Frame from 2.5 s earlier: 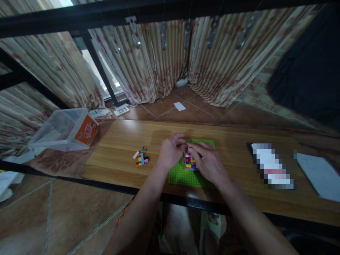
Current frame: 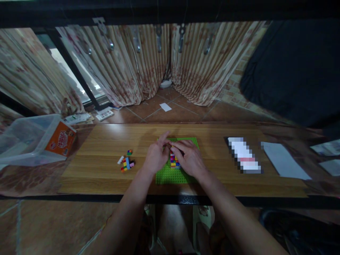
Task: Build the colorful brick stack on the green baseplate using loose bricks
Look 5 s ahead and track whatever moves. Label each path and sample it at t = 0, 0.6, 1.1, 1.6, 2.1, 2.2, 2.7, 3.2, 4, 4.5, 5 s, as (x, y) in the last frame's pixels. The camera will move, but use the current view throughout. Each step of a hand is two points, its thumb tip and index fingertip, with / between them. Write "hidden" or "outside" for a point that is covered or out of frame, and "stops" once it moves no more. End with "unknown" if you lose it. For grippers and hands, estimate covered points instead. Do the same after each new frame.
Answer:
small green brick: (131, 151) (131, 151) (131, 151) (143, 147) (158, 143) (164, 144) (174, 146) (174, 146) (152, 151) (142, 153) (142, 153)
small red brick: (129, 154) (129, 154) (129, 154) (129, 153) (156, 145) (161, 146) (173, 149) (177, 147) (169, 142) stops
left hand: (168, 147)/(170, 132) (131, 146)/(134, 137) (123, 153)/(127, 146) (128, 157)/(132, 154) (155, 148)/(158, 140) (161, 148)/(164, 139) (176, 150)/(175, 144) (174, 149)/(174, 146) (141, 154)/(147, 152) (161, 149)/(169, 141) (163, 150)/(173, 140)
right hand: (173, 148)/(168, 144) (176, 165)/(177, 140) (175, 164)/(175, 141) (174, 164)/(174, 143) (179, 146)/(178, 138) (178, 146)/(176, 141) (176, 147)/(174, 147) (178, 146)/(176, 146) (172, 141)/(169, 144) stops

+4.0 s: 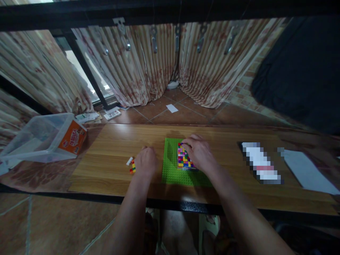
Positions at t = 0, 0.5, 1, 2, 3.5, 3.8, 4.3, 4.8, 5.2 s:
small green brick: (163, 153) (152, 155) stops
left hand: (150, 156)/(156, 153) (172, 152)/(180, 143) (173, 153)/(184, 143) (175, 152)/(181, 142) (181, 144)/(183, 145) (181, 144)/(184, 145) (181, 144)/(183, 145) (179, 141)/(183, 144) (181, 143)/(184, 145)
right hand: (183, 144)/(180, 147) (182, 145)/(180, 147) (183, 145)/(179, 146) (188, 142)/(183, 143) (185, 145)/(181, 146) (184, 145)/(181, 145) (183, 145)/(180, 145) (188, 138)/(183, 143) (183, 142)/(182, 145)

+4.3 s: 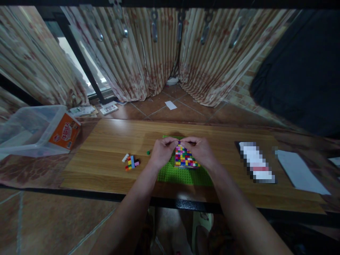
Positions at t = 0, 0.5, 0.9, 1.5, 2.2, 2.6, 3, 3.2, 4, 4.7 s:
small green brick: (148, 152) (148, 152) (148, 152) (154, 148) (161, 142) (185, 142) (199, 141) (194, 143) (186, 143) hidden
left hand: (178, 143)/(181, 143) (177, 139)/(181, 142) (179, 141)/(181, 143) (163, 137)/(165, 143) (162, 145)/(166, 145) (188, 147)/(185, 144) (178, 140)/(177, 139) (173, 139)/(174, 137) (181, 140)/(182, 138) (184, 142)/(186, 141)
right hand: (181, 143)/(178, 144) (186, 137)/(181, 141) (181, 141)/(179, 144) (190, 137)/(189, 140) (196, 138)/(192, 138) (187, 145)/(183, 143) (197, 142)/(194, 141) (194, 143)/(192, 142) (185, 143)/(184, 142) (185, 143)/(184, 143)

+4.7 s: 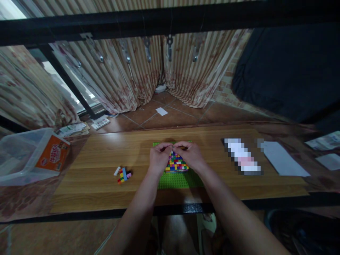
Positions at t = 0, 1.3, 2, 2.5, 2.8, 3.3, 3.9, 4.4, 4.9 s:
small pink brick: (129, 175) (129, 175) (129, 175) (129, 175) (129, 175) (129, 175) (138, 166) (157, 159) (165, 156)
small black brick: (129, 172) (129, 172) (129, 172) (129, 172) (129, 172) (129, 172) (136, 163) (160, 159) (167, 156)
left hand: (172, 147)/(174, 146) (164, 141)/(171, 144) (130, 170)/(132, 157) unknown
right hand: (173, 148)/(172, 148) (185, 146)/(182, 148) (189, 142)/(186, 143) (192, 138)/(190, 140) (191, 138)/(189, 140) (186, 140)/(187, 140) (186, 140)/(185, 140) (162, 161)/(156, 155) (167, 158)/(165, 155)

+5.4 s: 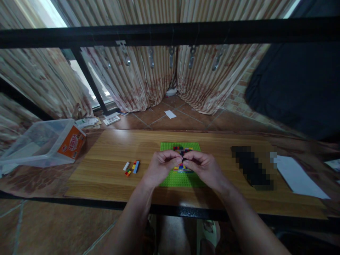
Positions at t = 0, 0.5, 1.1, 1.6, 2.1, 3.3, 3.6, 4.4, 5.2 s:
small pink brick: (181, 160) (174, 152) (172, 153) (173, 153) (173, 154) (174, 152) stops
small black brick: (183, 160) (192, 148) (185, 147) stops
left hand: (184, 160)/(183, 161) (177, 154)/(176, 157) (175, 154)/(175, 158) (177, 154)/(176, 158) (177, 155)/(176, 159) (176, 153)/(176, 156) (179, 154)/(178, 156) (179, 153)/(179, 154) (177, 153)/(176, 151)
right hand: (183, 162)/(183, 163) (193, 148)/(193, 151) (185, 147)/(185, 147) (187, 148)/(185, 148) (184, 146)/(184, 147) (192, 144)/(189, 142) (183, 151)/(178, 148) (179, 153)/(175, 152) (192, 145)/(191, 145)

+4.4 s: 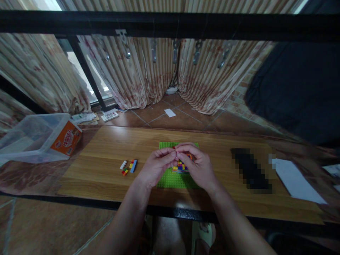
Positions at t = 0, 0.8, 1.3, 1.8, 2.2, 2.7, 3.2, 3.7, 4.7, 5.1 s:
small pink brick: (176, 152) (175, 151) (174, 153) (174, 153) (175, 153) (176, 151) (175, 152) (181, 152) (189, 148) (188, 149)
left hand: (179, 154)/(179, 154) (177, 154)/(175, 151) (176, 154)/(175, 152) (176, 155)/(175, 152) (177, 155)/(177, 154) (178, 154)/(176, 152) (178, 154)/(177, 150) (174, 148)/(176, 152) (175, 153)/(176, 153) (175, 154)/(175, 153)
right hand: (179, 154)/(175, 153) (192, 146)/(191, 145) (188, 148)/(186, 144) (187, 147)/(187, 143) (187, 146)/(187, 142) (192, 144)/(191, 142) (178, 156)/(173, 154) (183, 153)/(181, 152) (190, 148)/(188, 150) (189, 148)/(187, 150)

